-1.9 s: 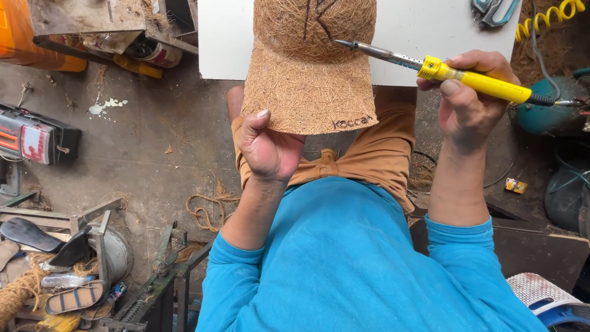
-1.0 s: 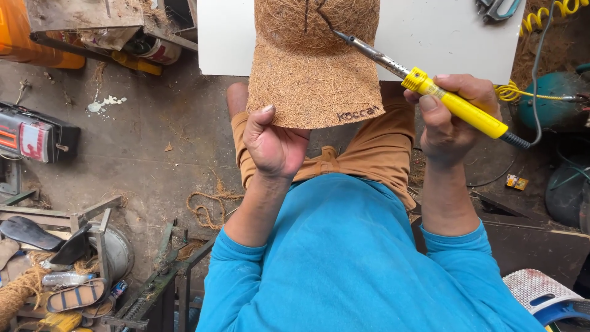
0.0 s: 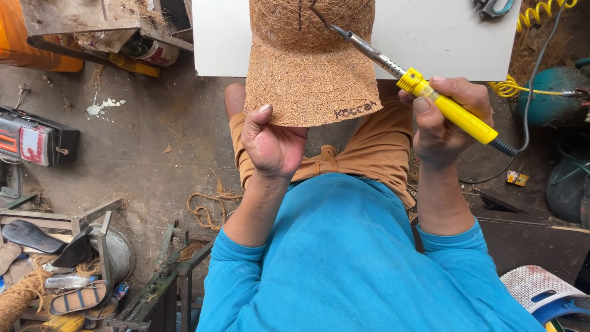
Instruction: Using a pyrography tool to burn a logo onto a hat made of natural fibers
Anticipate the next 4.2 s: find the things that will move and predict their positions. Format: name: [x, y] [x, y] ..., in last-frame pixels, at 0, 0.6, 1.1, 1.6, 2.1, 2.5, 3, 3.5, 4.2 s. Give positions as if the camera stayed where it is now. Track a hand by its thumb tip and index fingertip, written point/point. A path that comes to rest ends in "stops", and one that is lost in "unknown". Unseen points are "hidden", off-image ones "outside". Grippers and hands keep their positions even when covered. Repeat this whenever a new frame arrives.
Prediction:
yellow-handled pyrography iron: [417, 85] [411, 87] [413, 88] [434, 67] [423, 61] [421, 60] stops
left hand: [268, 112]/[272, 78] [268, 112]/[273, 79] [269, 113]/[274, 79] [266, 113]/[273, 80] [264, 114]/[270, 82] [262, 115]/[269, 82] [260, 114]/[265, 81] [260, 113]/[265, 82] [256, 109]/[266, 80]
right hand: [423, 99]/[441, 82] [414, 98]/[432, 84] [418, 99]/[433, 86] [446, 83]/[457, 57] [438, 77]/[450, 49] [437, 76]/[449, 50] [436, 76]/[448, 50] [438, 75]/[448, 48] [434, 72]/[442, 46]

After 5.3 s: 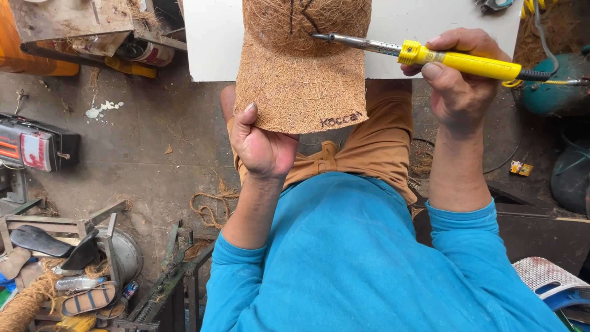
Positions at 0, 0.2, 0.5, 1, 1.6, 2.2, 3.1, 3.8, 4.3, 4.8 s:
yellow-handled pyrography iron: [417, 53] [416, 54] [416, 54] [416, 54] [416, 55] [418, 56] [421, 57] [446, 71] [399, 90] [394, 92]
right hand: [430, 68]/[439, 42] [431, 69]/[439, 44] [430, 68]/[440, 43] [430, 69]/[440, 44] [430, 69]/[441, 44] [431, 70]/[441, 45] [436, 72]/[446, 47] [460, 90]/[473, 61] [401, 109]/[419, 90] [396, 111]/[410, 92]

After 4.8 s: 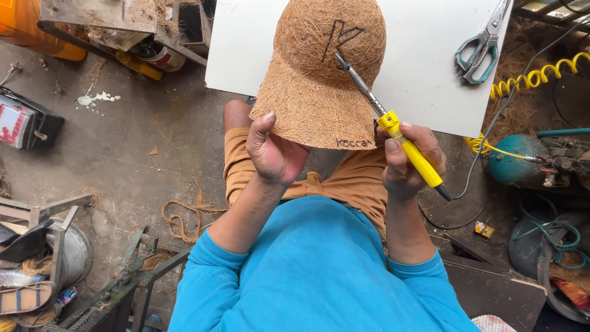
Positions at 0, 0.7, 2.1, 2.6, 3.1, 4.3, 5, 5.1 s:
yellow-handled pyrography iron: [391, 124] [389, 126] [384, 125] [384, 125] [384, 125] [412, 123] [392, 127] [390, 128]
right hand: [390, 141]/[404, 126] [389, 143]/[404, 128] [384, 141]/[396, 125] [383, 140]/[397, 126] [383, 140]/[399, 128] [413, 141]/[429, 126] [392, 143]/[414, 137] [392, 138]/[413, 135]

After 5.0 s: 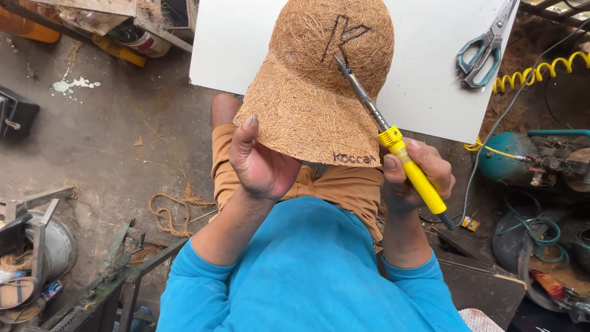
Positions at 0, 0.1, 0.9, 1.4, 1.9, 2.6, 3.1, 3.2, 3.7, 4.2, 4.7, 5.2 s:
right hand: [393, 158]/[416, 152] [392, 151]/[415, 149] [387, 152]/[408, 149] [386, 152]/[406, 149] [386, 155]/[407, 149] [385, 157]/[406, 150] [385, 157]/[405, 150] [385, 157]/[405, 150] [385, 159]/[405, 153] stops

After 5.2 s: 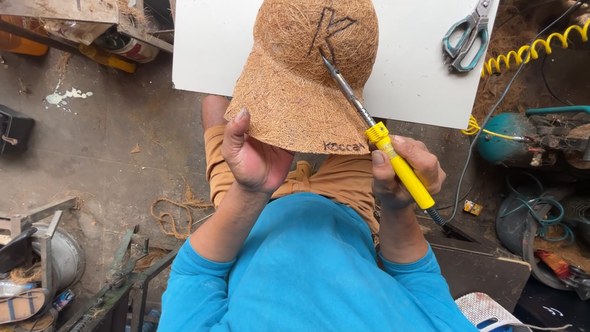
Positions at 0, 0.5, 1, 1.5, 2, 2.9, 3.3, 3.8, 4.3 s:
brown coconut fiber cap: [307, 72] [310, 70] [311, 70] [311, 69] [311, 69] [314, 71] [324, 70] [311, 74] [279, 44]
yellow-handled pyrography iron: [379, 136] [388, 137] [384, 136] [384, 136] [388, 139] [386, 137] [444, 120] [476, 104] [484, 36]
left hand: [245, 117]/[258, 90] [248, 116]/[259, 88] [248, 116]/[260, 90] [248, 115]/[262, 88] [248, 115]/[260, 86] [251, 118]/[260, 89] [272, 124]/[285, 91] [258, 113]/[258, 120] [200, 21]/[230, 20]
right hand: [382, 151]/[399, 144] [390, 151]/[411, 143] [387, 150]/[405, 143] [386, 151]/[404, 143] [390, 154]/[408, 146] [388, 152]/[405, 146] [460, 137]/[468, 121] [497, 124]/[502, 103] [507, 55]/[506, 27]

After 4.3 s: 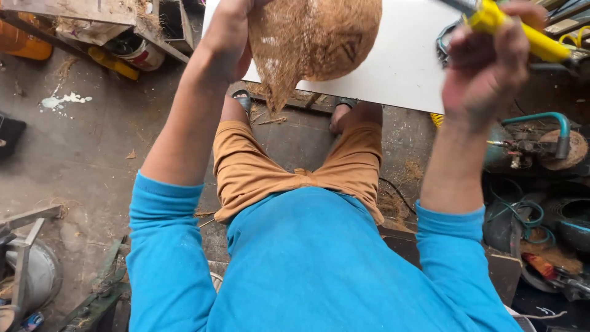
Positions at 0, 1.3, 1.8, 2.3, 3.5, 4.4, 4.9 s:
brown coconut fiber cap: [309, 37] [323, 53] [319, 39] [315, 24] [316, 64] [248, 126] [241, 127]
yellow-handled pyrography iron: [489, 18] [442, 89] [440, 101] [453, 106] [412, 43] [371, 125] [353, 118]
left hand: [257, 3]/[278, 7] [332, 120]/[329, 124] unknown
right hand: [508, 30]/[505, 13] [456, 96]/[459, 88] [453, 108]/[457, 98] [464, 118]/[467, 105] [432, 55]/[432, 40] [385, 130]/[392, 113] [366, 120]/[370, 103]

